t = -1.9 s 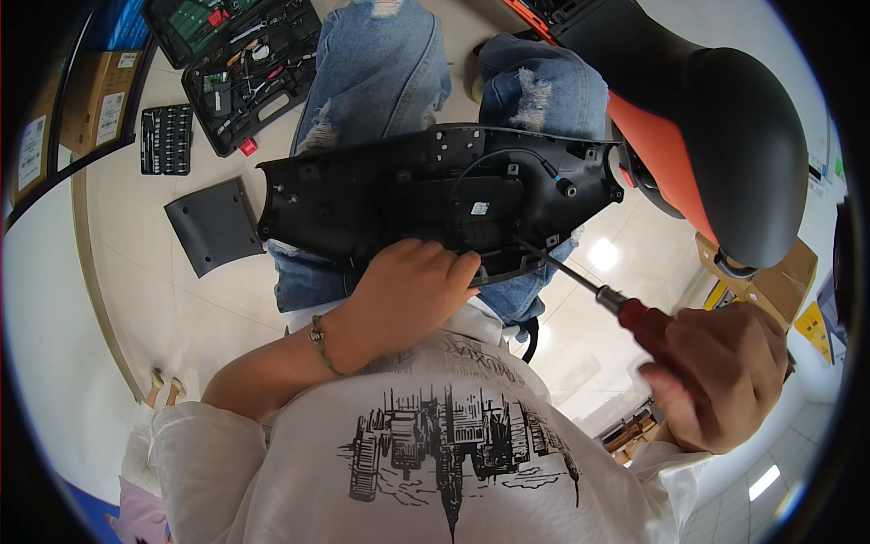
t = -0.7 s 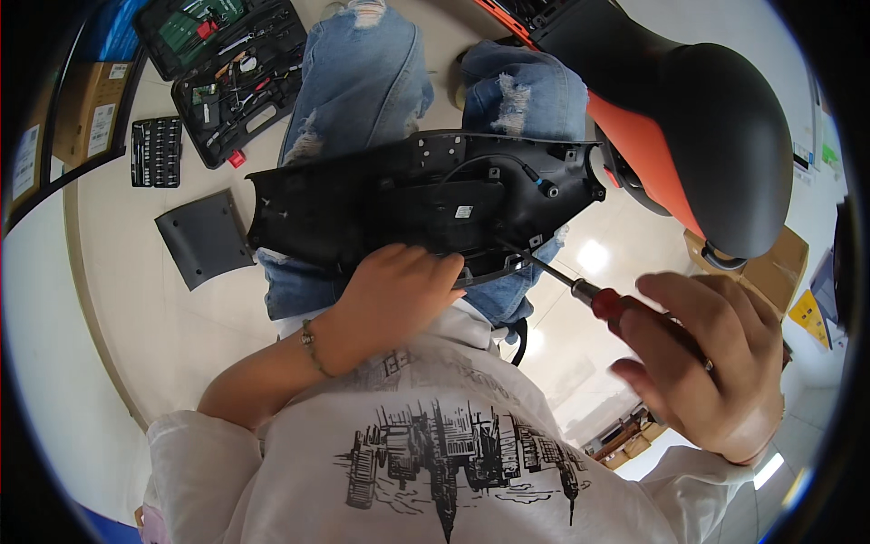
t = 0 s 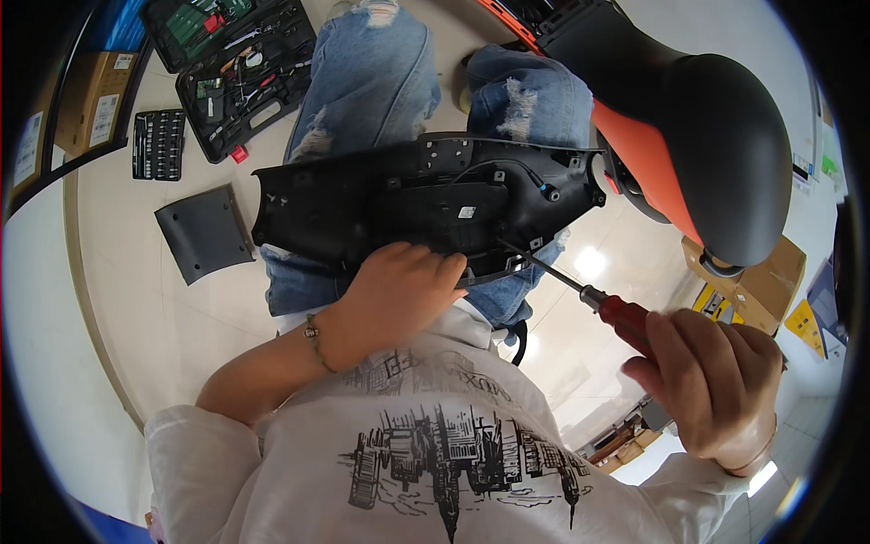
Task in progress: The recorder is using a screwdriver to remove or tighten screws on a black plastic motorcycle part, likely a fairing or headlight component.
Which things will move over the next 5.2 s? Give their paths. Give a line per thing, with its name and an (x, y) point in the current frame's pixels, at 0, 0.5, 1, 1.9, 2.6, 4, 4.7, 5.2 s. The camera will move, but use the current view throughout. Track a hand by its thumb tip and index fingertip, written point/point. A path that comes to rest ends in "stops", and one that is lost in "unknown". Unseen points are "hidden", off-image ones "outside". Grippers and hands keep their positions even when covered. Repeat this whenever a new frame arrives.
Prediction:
red-handled screwdriver: (612, 310) (607, 315) (606, 309) (609, 312) (603, 317) (715, 343) (687, 336) (685, 334)
right hand: (634, 361)/(660, 333) (640, 356)/(662, 340) (625, 366)/(664, 320) (632, 369)/(668, 324) (622, 384)/(670, 349) (718, 360)/(714, 336) (717, 348)/(700, 323) (711, 353)/(700, 318)

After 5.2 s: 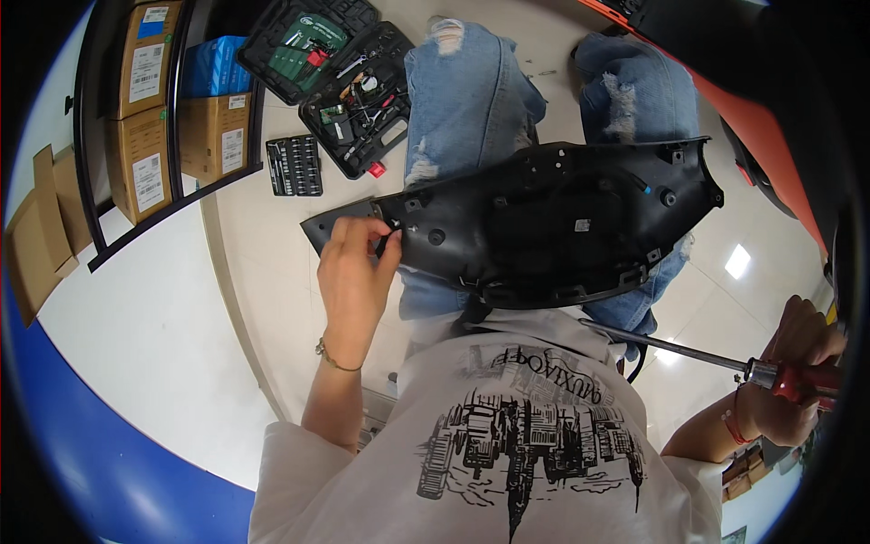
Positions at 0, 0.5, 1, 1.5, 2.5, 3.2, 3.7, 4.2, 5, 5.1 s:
red-handled screwdriver: (787, 381) (733, 401) (649, 407) (619, 405) (603, 398) (568, 405) (557, 397) (521, 398) (475, 404) (464, 400)
small metal screw: (396, 228) (433, 238) (473, 249) (514, 261) (512, 263) hidden hidden hidden hidden hidden
left hand: (393, 238)/(382, 233) (477, 271)/(478, 258) (500, 257)/(510, 247) (505, 268)/(511, 259) (506, 269)/(511, 259) (503, 264)/(516, 258) (504, 268)/(517, 267) (482, 259)/(504, 254) (467, 517)/(439, 504) (443, 521)/(424, 502)
right hand: (804, 412)/(806, 361) (734, 467)/(756, 400) (625, 468)/(676, 411) (589, 467)/(645, 414) (569, 458)/(625, 404) (547, 432)/(585, 412) (536, 425)/(574, 401) (519, 418)/(532, 412) (471, 447)/(465, 435) (477, 449)/(461, 429)

